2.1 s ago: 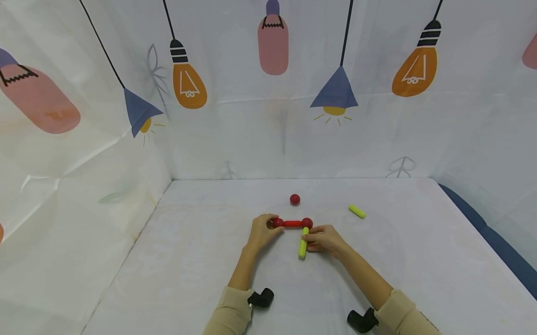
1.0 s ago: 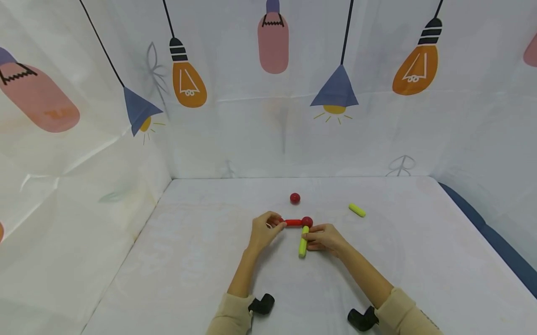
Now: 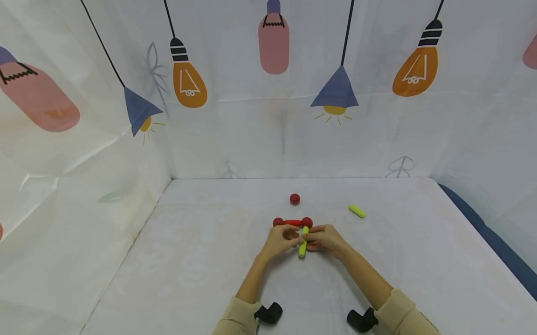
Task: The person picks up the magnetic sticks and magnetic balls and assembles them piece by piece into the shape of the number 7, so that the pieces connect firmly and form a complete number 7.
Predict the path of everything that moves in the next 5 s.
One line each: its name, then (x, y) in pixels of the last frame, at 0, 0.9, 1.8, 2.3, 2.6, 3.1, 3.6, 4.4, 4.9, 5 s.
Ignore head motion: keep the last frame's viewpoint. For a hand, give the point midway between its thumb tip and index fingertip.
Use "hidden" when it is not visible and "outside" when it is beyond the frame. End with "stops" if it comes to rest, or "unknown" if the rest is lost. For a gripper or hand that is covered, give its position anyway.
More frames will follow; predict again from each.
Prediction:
yellow-green magnetic stick: (357, 211) (357, 211) (357, 211) (357, 211) (357, 211) (357, 211) (357, 211) (356, 212) (349, 218) (348, 219)
right hand: (308, 236) (307, 238) (313, 236) (347, 216) (363, 207) (369, 205) (362, 208) (359, 213) (352, 218) (352, 218)

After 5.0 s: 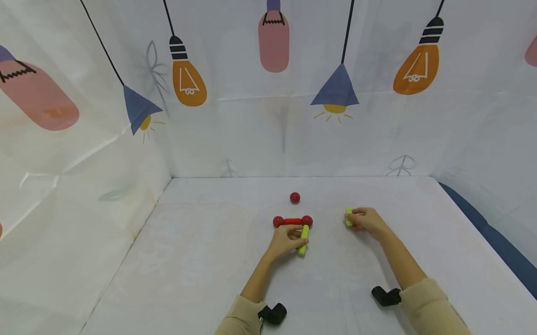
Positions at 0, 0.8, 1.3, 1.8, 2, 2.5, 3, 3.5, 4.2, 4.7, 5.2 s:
yellow-green magnetic stick: (348, 218) (338, 231) (330, 237) (320, 246) (317, 251) (310, 259) (306, 263) (304, 262) stops
right hand: (352, 217) (340, 231) (332, 236) (320, 244) (317, 249) (310, 259) (306, 262) (303, 261) stops

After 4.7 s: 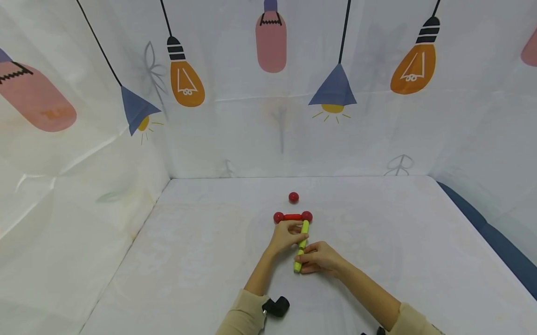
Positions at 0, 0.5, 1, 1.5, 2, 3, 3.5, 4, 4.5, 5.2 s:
yellow-green magnetic stick: (299, 261) (299, 260) (298, 259) (301, 260) (315, 250) (341, 230) (340, 232) (331, 239) (318, 248) (303, 262)
right hand: (299, 261) (298, 260) (299, 258) (301, 258) (316, 249) (343, 233) (342, 235) (333, 239) (319, 248) (303, 264)

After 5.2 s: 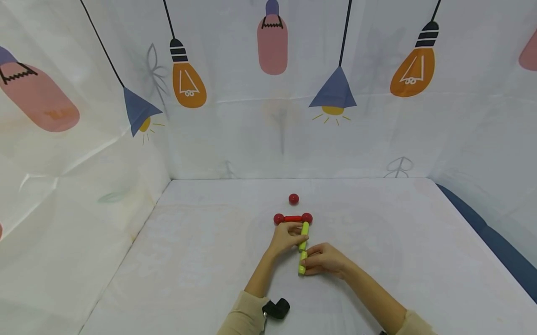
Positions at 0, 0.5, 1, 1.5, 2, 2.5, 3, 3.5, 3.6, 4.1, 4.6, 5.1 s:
red magnetic ball: (294, 199) (294, 199) (294, 199) (294, 199) (294, 199) (294, 199) (294, 199) (294, 199) (294, 199) (294, 199) (289, 198) (276, 198)
left hand: (308, 233) (307, 233) (307, 233) (306, 233) (290, 221) (277, 203) (285, 196) (291, 193) (293, 193) (299, 198) (292, 197) (278, 197)

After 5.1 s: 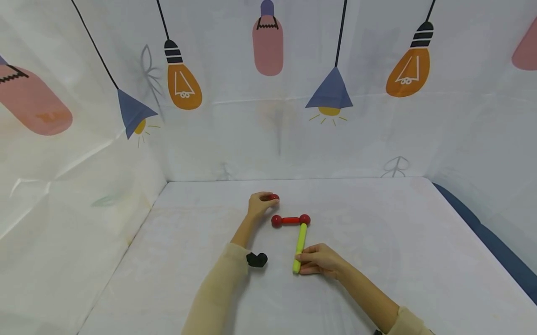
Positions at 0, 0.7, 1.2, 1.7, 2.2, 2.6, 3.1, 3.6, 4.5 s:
red magnetic ball: (274, 199) (263, 208) (265, 218) (273, 229) (277, 241) (283, 250) (286, 261) (285, 264) (287, 270)
left hand: (276, 198) (264, 207) (266, 218) (274, 230) (279, 242) (285, 253) (289, 264) (288, 268) (290, 274)

